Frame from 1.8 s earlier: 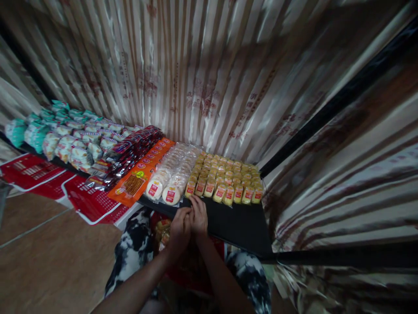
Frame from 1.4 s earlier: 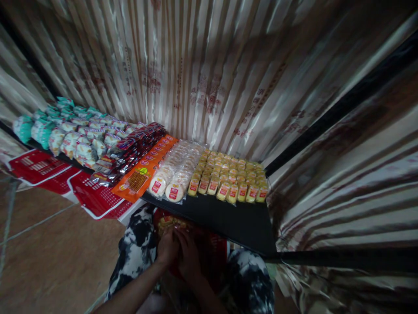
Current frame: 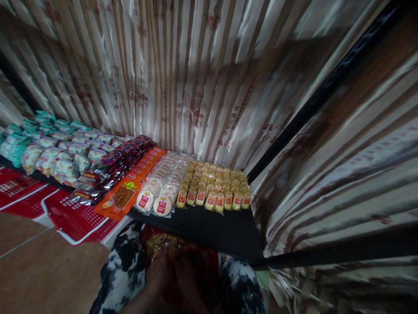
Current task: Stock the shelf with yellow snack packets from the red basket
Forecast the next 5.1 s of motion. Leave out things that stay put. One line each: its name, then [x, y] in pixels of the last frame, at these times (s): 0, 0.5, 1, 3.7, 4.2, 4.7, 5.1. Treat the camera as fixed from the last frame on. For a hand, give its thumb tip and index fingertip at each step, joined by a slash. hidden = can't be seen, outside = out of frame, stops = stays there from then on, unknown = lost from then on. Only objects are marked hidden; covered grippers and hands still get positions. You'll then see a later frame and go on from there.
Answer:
yellow snack packet with red label: hidden [185, 228] [192, 202] stops
yellow snack packet with red label: hidden hidden hidden hidden [169, 251] [177, 251] [184, 239]
left hand: [164, 263]/[167, 251] [179, 241]/[181, 224] [186, 227]/[190, 209] [167, 254]/[170, 249] unknown
right hand: [182, 261]/[182, 254] [187, 233]/[188, 223] [196, 206]/[198, 198] unknown

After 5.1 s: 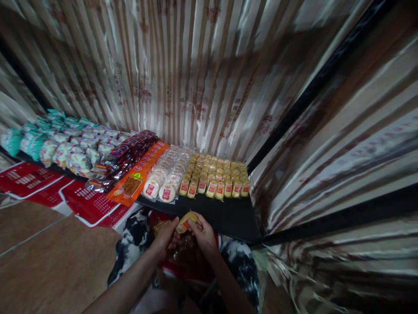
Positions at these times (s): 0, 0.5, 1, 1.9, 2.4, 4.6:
yellow snack packet with red label: [187, 221] [195, 214] [202, 203] [205, 190] stops
left hand: [180, 216]/[181, 228] [192, 216]/[185, 214] [197, 202]/[200, 195] [203, 200]/[206, 194] [203, 203]/[205, 196] [174, 227]/[176, 224]
right hand: [189, 221]/[190, 214] [200, 215]/[197, 216] [205, 212]/[210, 202] [206, 199]/[206, 199] [206, 202]/[203, 195] [182, 224]/[185, 219]

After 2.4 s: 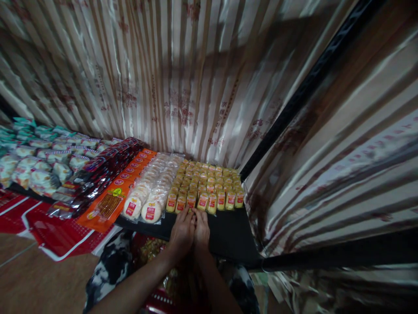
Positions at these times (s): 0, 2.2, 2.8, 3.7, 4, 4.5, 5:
yellow snack packet with red label: hidden hidden [161, 263] [188, 239] [198, 226] [202, 212] [201, 208]
left hand: [191, 221]/[193, 212] [161, 249]/[164, 244] [162, 265]/[163, 256] [189, 245]/[187, 233] [194, 232]/[193, 220] [197, 230]/[202, 217] [197, 231]/[202, 216]
right hand: [195, 219]/[191, 210] [169, 247]/[172, 240] [167, 268]/[167, 262] [191, 249]/[190, 242] [201, 235]/[200, 230] [206, 218]/[205, 215] [205, 212]/[207, 204]

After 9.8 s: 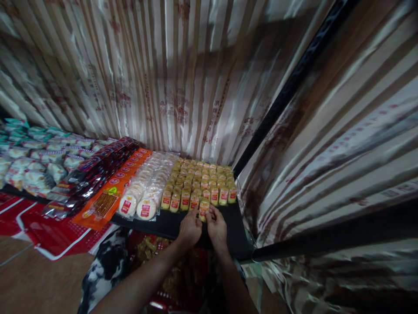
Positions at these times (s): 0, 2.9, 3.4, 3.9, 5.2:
right hand: [208, 211]/[208, 206] [149, 266]/[145, 266] unknown

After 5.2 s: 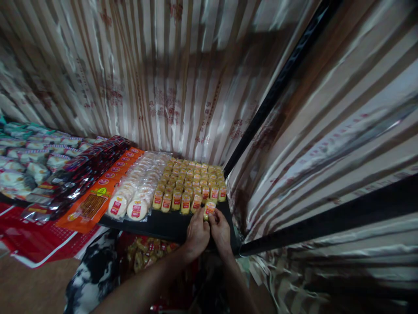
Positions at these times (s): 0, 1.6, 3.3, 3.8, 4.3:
yellow snack packet with red label: [210, 209] [205, 202] stops
left hand: [204, 224]/[203, 209] [197, 230]/[205, 223] [151, 264]/[148, 264] unknown

